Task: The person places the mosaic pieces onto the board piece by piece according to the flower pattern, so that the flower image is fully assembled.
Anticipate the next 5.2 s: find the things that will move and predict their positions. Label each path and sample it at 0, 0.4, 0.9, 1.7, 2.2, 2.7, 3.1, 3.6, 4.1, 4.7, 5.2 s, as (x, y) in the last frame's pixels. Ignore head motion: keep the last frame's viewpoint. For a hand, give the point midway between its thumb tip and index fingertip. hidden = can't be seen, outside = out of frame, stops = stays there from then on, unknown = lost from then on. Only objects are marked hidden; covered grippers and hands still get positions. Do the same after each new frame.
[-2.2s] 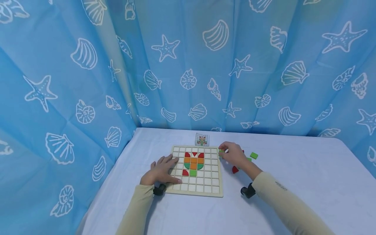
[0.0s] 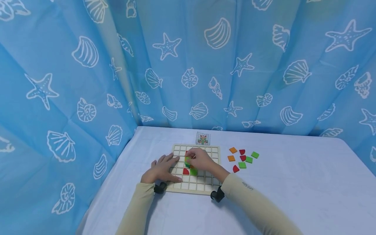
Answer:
light green square tile: (188, 161) (183, 165) (179, 167) (178, 171) stops
right hand: (189, 158) (184, 161) (182, 164) (182, 168) (185, 162) (200, 157) (210, 156) (227, 152) (240, 154) (236, 164) (231, 168)

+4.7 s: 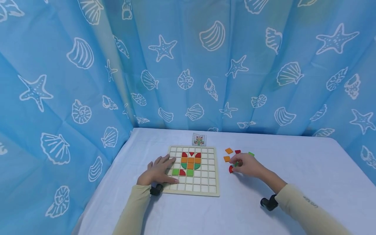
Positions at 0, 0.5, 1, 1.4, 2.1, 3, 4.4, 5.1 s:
red quarter-circle tile: (231, 170) (229, 169) (228, 169) (227, 166) (226, 161) (210, 163) (197, 172) (197, 174)
right hand: (232, 165) (227, 168) (227, 168) (226, 165) (226, 158) (212, 158) (199, 168) (200, 170)

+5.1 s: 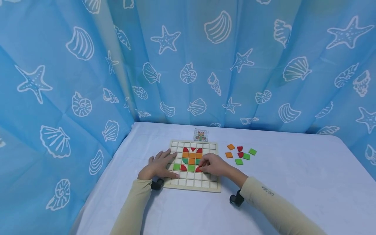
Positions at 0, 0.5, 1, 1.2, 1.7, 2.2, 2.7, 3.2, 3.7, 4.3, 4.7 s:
right hand: (202, 166) (202, 166) (202, 166) (202, 164) (220, 157) (243, 155) (246, 159) (239, 158) (237, 160) stops

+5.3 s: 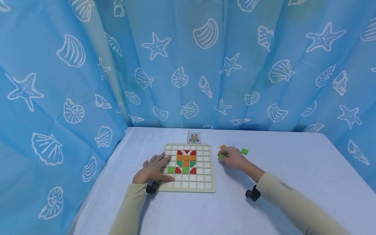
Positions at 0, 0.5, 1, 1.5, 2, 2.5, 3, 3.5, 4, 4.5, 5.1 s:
light green square tile: (222, 157) (207, 159) (200, 166) (200, 167) (200, 167) (200, 171) stops
right hand: (221, 156) (208, 156) (202, 162) (202, 163) (202, 164) (202, 168) stops

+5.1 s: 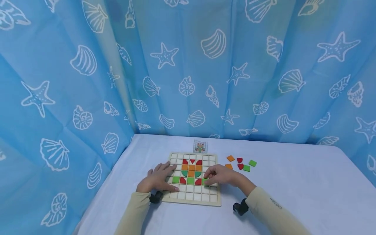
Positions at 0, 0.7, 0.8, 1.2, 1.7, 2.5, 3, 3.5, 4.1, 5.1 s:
light green square tile: (253, 163) (253, 163) (253, 163) (253, 163) (253, 163) (253, 163) (252, 162) (255, 161) (244, 150) (225, 152)
right hand: (206, 178) (206, 179) (207, 178) (216, 167) (241, 154) (251, 160) (251, 161) (254, 159) (244, 149) (224, 150)

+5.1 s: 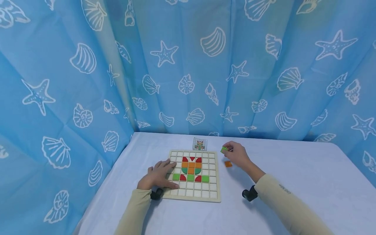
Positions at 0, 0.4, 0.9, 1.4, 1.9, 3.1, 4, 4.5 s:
light green square tile: (224, 149) (218, 155) (210, 161) (198, 170) (190, 179) (189, 184) stops
right hand: (224, 148) (219, 152) (211, 158) (201, 166) (193, 176) (192, 181) (195, 173) (205, 168)

